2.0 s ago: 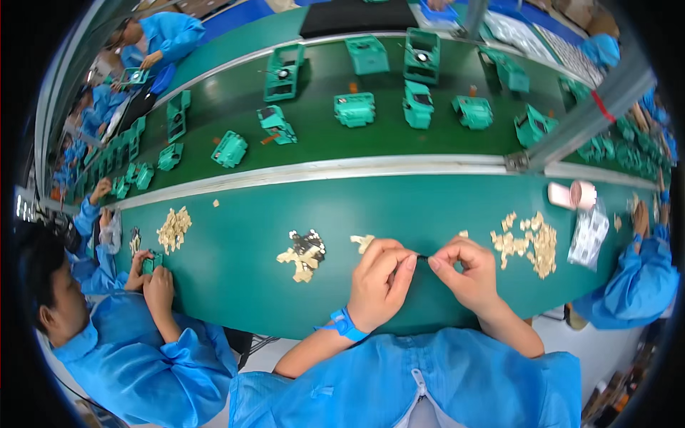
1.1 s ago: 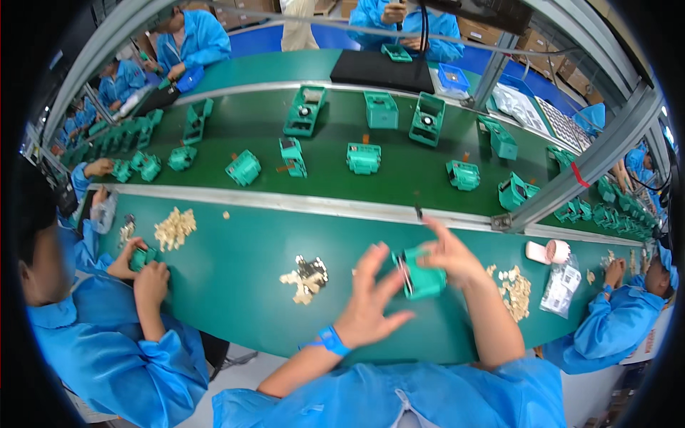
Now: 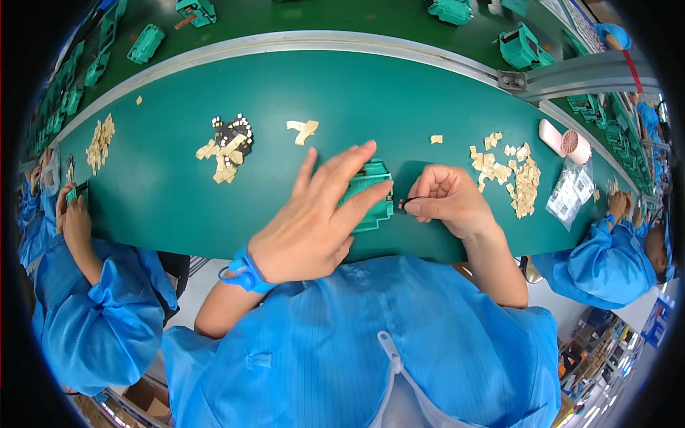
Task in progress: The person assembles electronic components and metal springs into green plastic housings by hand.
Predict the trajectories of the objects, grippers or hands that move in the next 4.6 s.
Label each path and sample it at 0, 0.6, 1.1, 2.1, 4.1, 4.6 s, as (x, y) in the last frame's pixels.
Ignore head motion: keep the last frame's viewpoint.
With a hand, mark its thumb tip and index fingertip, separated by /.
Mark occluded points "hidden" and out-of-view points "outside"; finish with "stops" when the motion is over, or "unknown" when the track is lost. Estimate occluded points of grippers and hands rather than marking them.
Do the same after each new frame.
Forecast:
black adhesive flex strip: (405, 203) (395, 209) (399, 207) (400, 205) (375, 239) (376, 237)
left hand: (346, 241)/(382, 181) (368, 229)/(380, 199) (370, 229)/(382, 198) (366, 231)/(383, 222) (360, 260)/(366, 258) (356, 256)/(362, 257)
right hand: (410, 210)/(422, 202) (394, 218)/(409, 209) (393, 216)/(409, 209) (394, 211)/(407, 207) (386, 238)/(394, 236) (387, 238)/(394, 234)

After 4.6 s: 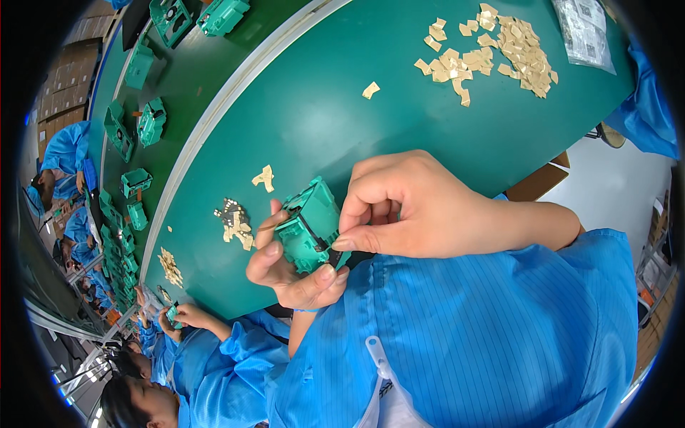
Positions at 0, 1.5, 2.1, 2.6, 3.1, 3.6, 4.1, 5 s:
green plastic housing: (310, 226) (160, 125) (167, 141) stops
black adhesive flex strip: hidden hidden (279, 167) (287, 165) (286, 173) (297, 167) (350, 171) (337, 160)
left hand: (350, 266)/(338, 275) (186, 120)/(169, 111) (286, 176)/(273, 178) (283, 172)/(274, 177) (279, 173)/(278, 169) (282, 168)/(283, 170) (337, 173)/(337, 165) (334, 174)/(316, 170)
right hand: (346, 250)/(359, 238) (353, 197)/(349, 195) (362, 210)/(361, 208) (367, 206)/(365, 204) (368, 204)/(365, 203) (367, 197)/(357, 187) (359, 183)/(346, 153) (378, 158)/(358, 142)

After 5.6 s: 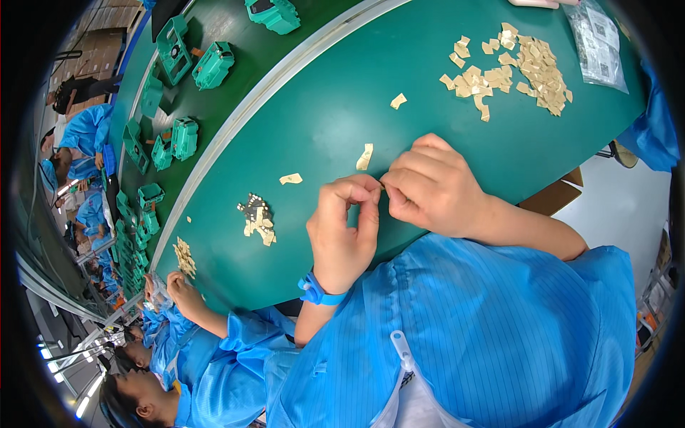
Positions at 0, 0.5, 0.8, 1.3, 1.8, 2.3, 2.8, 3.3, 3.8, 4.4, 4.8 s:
green plastic housing: hidden hidden hidden hidden hidden hidden hidden outside outside (374, 208) (363, 209)
black adhesive flex strip: (381, 187) (402, 173) (420, 153) (441, 160) (449, 146) (516, 92) (481, 136) (415, 135) (383, 115) (346, 95) (454, 21)
left hand: (374, 194)/(358, 193) (393, 184)/(367, 178) (407, 165)/(379, 154) (425, 166)/(419, 155) (439, 158)/(429, 152) (454, 93)/(447, 88) (465, 133)/(462, 145) (399, 143)/(395, 145) (351, 147)/(322, 131) (392, 233)/(357, 182) (401, 226)/(333, 194)
right hand: (391, 191)/(399, 188) (435, 145)/(434, 141) (480, 101)/(472, 80) (454, 161)/(445, 166) (455, 157)/(452, 153) (524, 109)/(525, 102) (489, 128)/(505, 109) (430, 142)/(433, 124) outside (404, 200)/(368, 108) (462, 114)/(458, 31)

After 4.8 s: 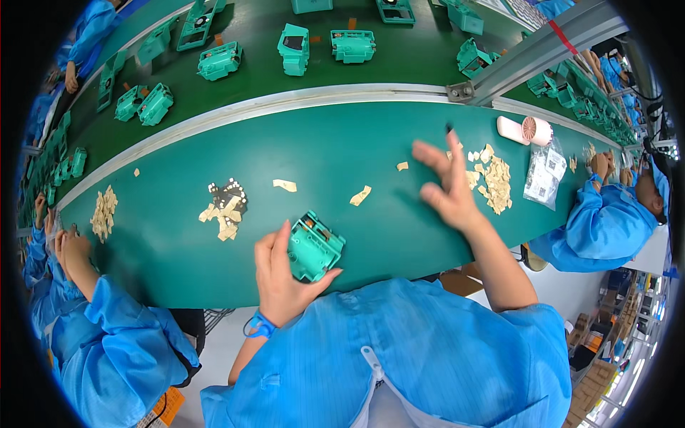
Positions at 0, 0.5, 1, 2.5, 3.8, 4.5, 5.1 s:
green plastic housing: (314, 247) (326, 237) (331, 231) (325, 229) (326, 217) stops
black adhesive flex strip: (449, 128) (428, 131) (362, 250) (363, 243) (332, 243) (326, 245) (322, 241)
left hand: (332, 274)/(287, 223) (338, 263)/(313, 218) (354, 258)/(338, 246) (341, 264)/(347, 255) (325, 254)/(328, 248) (322, 256)/(320, 255) (318, 250)/(315, 254)
right hand: (420, 198)/(446, 135) (423, 176)/(437, 148) (368, 249)/(381, 243) (355, 248)/(371, 242) (343, 237)/(348, 239) (337, 238)/(343, 240) (335, 225)/(343, 229)

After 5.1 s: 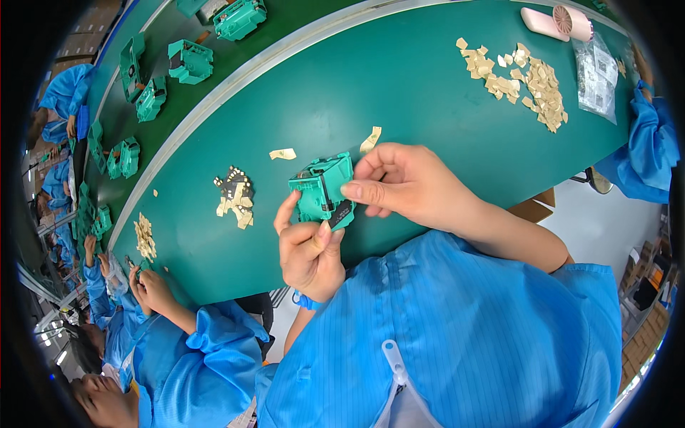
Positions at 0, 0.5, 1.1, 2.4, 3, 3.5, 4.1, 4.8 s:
green plastic housing: (323, 192) (267, 100) (257, 65) (269, 66) outside outside stops
flex strip with tan backing: (370, 139) (370, 139) (370, 139) (370, 139) (370, 139) (342, 112) (313, 87) hidden
left hand: (340, 224)/(334, 231) (323, 142)/(327, 140) (316, 93)/(310, 88) (320, 99)/(279, 84) (294, 98)/(281, 84) (328, 86)/(317, 81) (321, 87)/(311, 82) (317, 95)/(308, 88)
right hand: (346, 195)/(363, 193) (325, 103)/(324, 101) (301, 56)/(302, 60) (307, 73)/(302, 68) outside (350, 81)/(333, 57) (331, 97)/(321, 70) (330, 95)/(331, 86)

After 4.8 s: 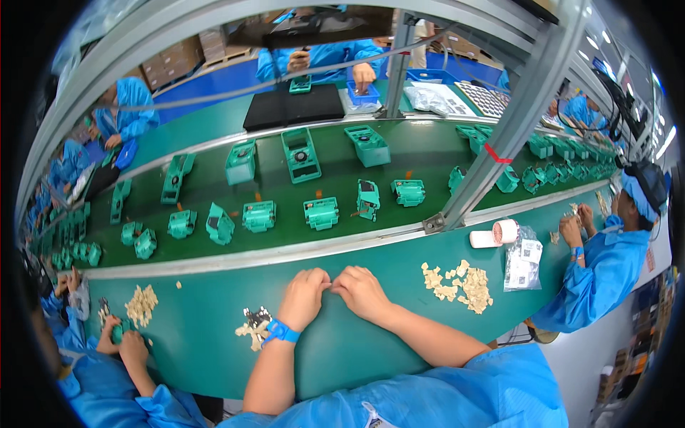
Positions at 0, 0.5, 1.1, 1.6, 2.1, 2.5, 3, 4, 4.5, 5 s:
flex strip with tan backing: hidden hidden (382, 304) (390, 307) (397, 309) (404, 311) (402, 300) (413, 310) (428, 306) (430, 305)
left hand: (325, 285)/(322, 278) (353, 301)/(351, 302) (369, 316)/(368, 314) (379, 320)/(382, 317) (385, 320)/(387, 316) (391, 319)/(391, 315) (391, 311)/(389, 307) (402, 317)/(403, 314) (417, 313)/(424, 297) (420, 314)/(421, 307)
right hand: (334, 287)/(336, 282) (358, 301)/(359, 292) (384, 318)/(386, 311) (388, 323)/(391, 314) (394, 320)/(396, 313) (401, 319)/(403, 310) (412, 313)/(416, 303) (429, 308)/(430, 304) (451, 298)/(452, 287) (432, 311)/(426, 311)

